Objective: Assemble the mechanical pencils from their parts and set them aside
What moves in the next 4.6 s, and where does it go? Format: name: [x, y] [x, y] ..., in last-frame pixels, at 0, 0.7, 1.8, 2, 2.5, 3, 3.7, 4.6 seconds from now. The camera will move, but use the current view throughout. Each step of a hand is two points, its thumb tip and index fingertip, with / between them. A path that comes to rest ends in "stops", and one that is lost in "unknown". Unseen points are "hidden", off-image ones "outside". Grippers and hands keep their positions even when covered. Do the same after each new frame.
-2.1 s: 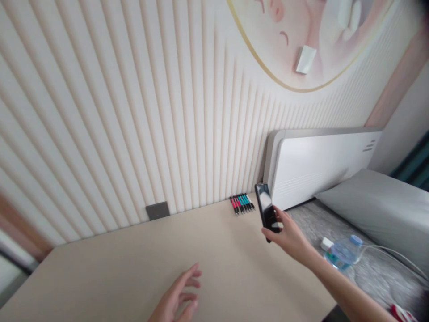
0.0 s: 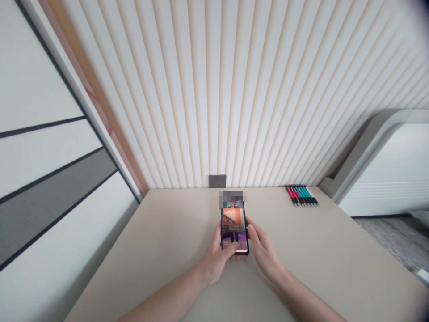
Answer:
right hand: [249, 225]/[239, 216] [250, 227]/[241, 217] [249, 227]/[241, 219] [249, 226]/[241, 219] [250, 227]/[242, 217] [248, 229]/[242, 218] [241, 237]/[241, 218] [245, 232]/[242, 218]

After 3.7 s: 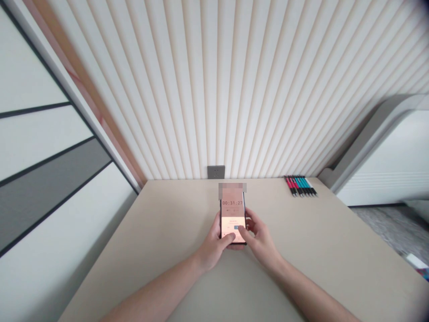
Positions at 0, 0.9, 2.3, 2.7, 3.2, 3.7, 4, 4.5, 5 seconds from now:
black smartphone: [233, 215] [233, 214] [238, 220] [242, 223] [237, 218] stops
left hand: [237, 234]/[234, 211] [236, 233]/[233, 212] [240, 242]/[236, 215] [242, 252]/[242, 220] [239, 244]/[237, 215] [239, 242]/[235, 214] [238, 240]/[236, 214] [238, 239]/[233, 213] [237, 239]/[232, 212]
right hand: [239, 226]/[240, 208] [243, 222]/[240, 208] [249, 213]/[243, 212] [251, 209]/[245, 215] [245, 217]/[240, 204] stops

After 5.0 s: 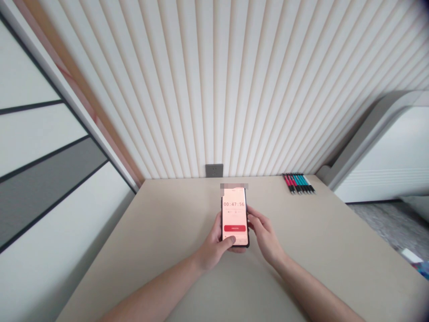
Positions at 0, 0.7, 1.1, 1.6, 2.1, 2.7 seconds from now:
right hand: [248, 215]/[239, 204] [243, 221]/[238, 201] [240, 225]/[238, 204] stops

